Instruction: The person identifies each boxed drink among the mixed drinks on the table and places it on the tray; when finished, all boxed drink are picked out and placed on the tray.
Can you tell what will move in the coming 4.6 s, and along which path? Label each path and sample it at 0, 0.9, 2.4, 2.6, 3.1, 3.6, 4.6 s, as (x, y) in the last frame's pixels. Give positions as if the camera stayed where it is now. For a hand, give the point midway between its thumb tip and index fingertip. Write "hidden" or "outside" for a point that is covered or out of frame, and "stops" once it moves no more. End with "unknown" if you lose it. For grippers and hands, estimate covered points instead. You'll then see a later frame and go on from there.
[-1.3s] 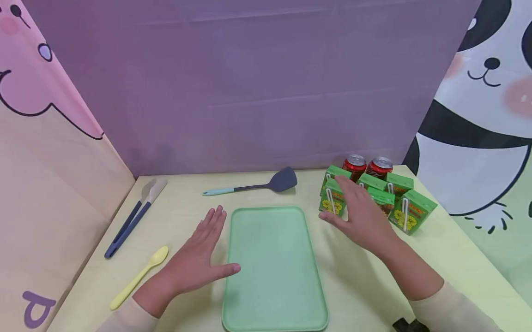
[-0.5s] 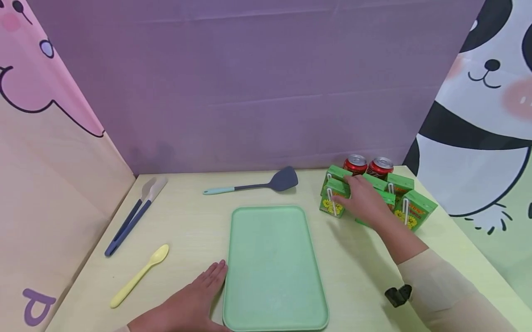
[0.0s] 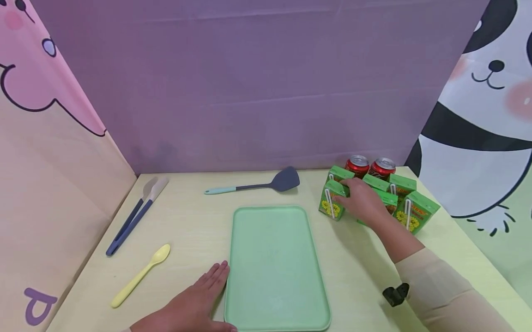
green drink carton with yellow flowers: (333, 200) (271, 204) (253, 209) stops
green drink carton with brown picture: (384, 205) (384, 205) (384, 205) (384, 205) (384, 205) (377, 210) (358, 209)
right hand: (344, 190) (282, 194) (274, 191) (293, 184) (354, 173) (382, 190) (363, 194)

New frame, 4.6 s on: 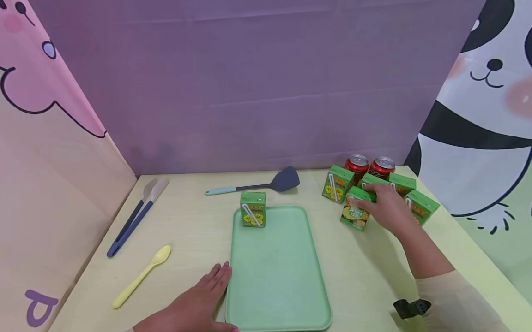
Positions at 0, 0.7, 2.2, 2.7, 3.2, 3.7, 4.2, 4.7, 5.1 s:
green drink carton with brown picture: (357, 208) (307, 207) (293, 208) stops
green drink carton with yellow flowers: (338, 184) (338, 184) (338, 184) (338, 184) (336, 185) (334, 188) (335, 187) (331, 186) (304, 206)
right hand: (363, 194) (313, 193) (309, 183) (342, 167) (345, 173) (343, 178) (341, 175) (335, 173) (311, 193)

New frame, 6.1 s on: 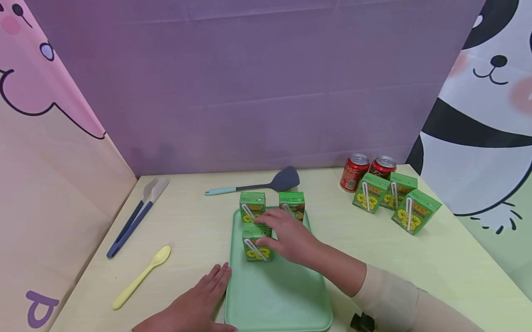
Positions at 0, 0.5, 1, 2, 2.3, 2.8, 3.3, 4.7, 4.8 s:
green drink carton with yellow flowers: (371, 193) (371, 193) (371, 193) (371, 193) (371, 193) (369, 196) (362, 201) (302, 237) (299, 240)
right hand: (266, 230) (262, 230) (268, 222) (360, 168) (372, 175) (375, 183) (368, 188) (306, 227) (303, 229)

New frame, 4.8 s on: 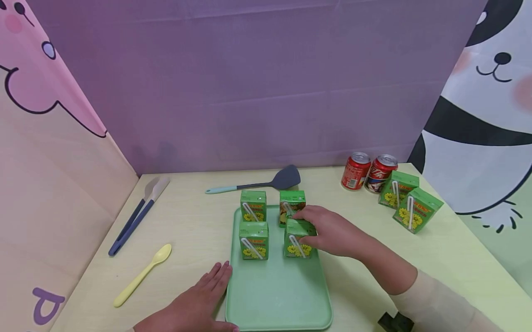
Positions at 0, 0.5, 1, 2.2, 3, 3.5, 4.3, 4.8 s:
green drink carton with yellow flowers: (417, 210) (417, 210) (417, 210) (417, 210) (416, 212) (402, 215) (348, 247) (311, 273)
right hand: (304, 228) (299, 230) (299, 227) (424, 188) (426, 202) (408, 202) (355, 234) (319, 262)

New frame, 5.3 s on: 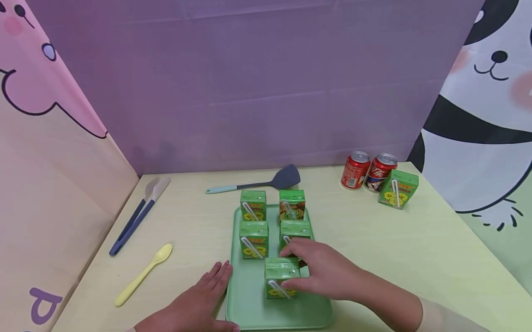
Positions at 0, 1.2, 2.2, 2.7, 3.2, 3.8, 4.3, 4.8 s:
green drink carton with yellow flowers: (282, 279) (256, 281) stops
green drink carton with yellow flowers: (398, 189) (398, 189) (398, 189) (398, 189) (398, 189) (394, 191) (379, 194) (362, 219)
right hand: (290, 270) (265, 270) (363, 170) (404, 168) (411, 177) (406, 183) (389, 185) (369, 206)

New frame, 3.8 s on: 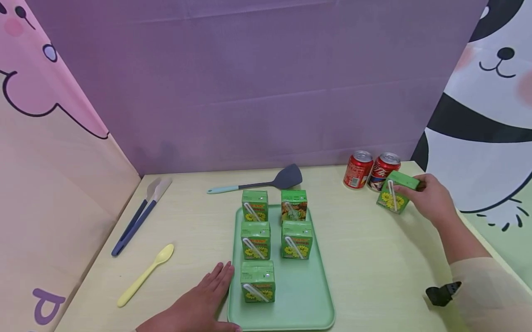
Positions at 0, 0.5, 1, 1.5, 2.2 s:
green drink carton with yellow flowers: (397, 192) (383, 195) (365, 222) (337, 255) (310, 273)
right hand: (410, 183) (393, 185) (372, 207) (343, 241) (318, 263)

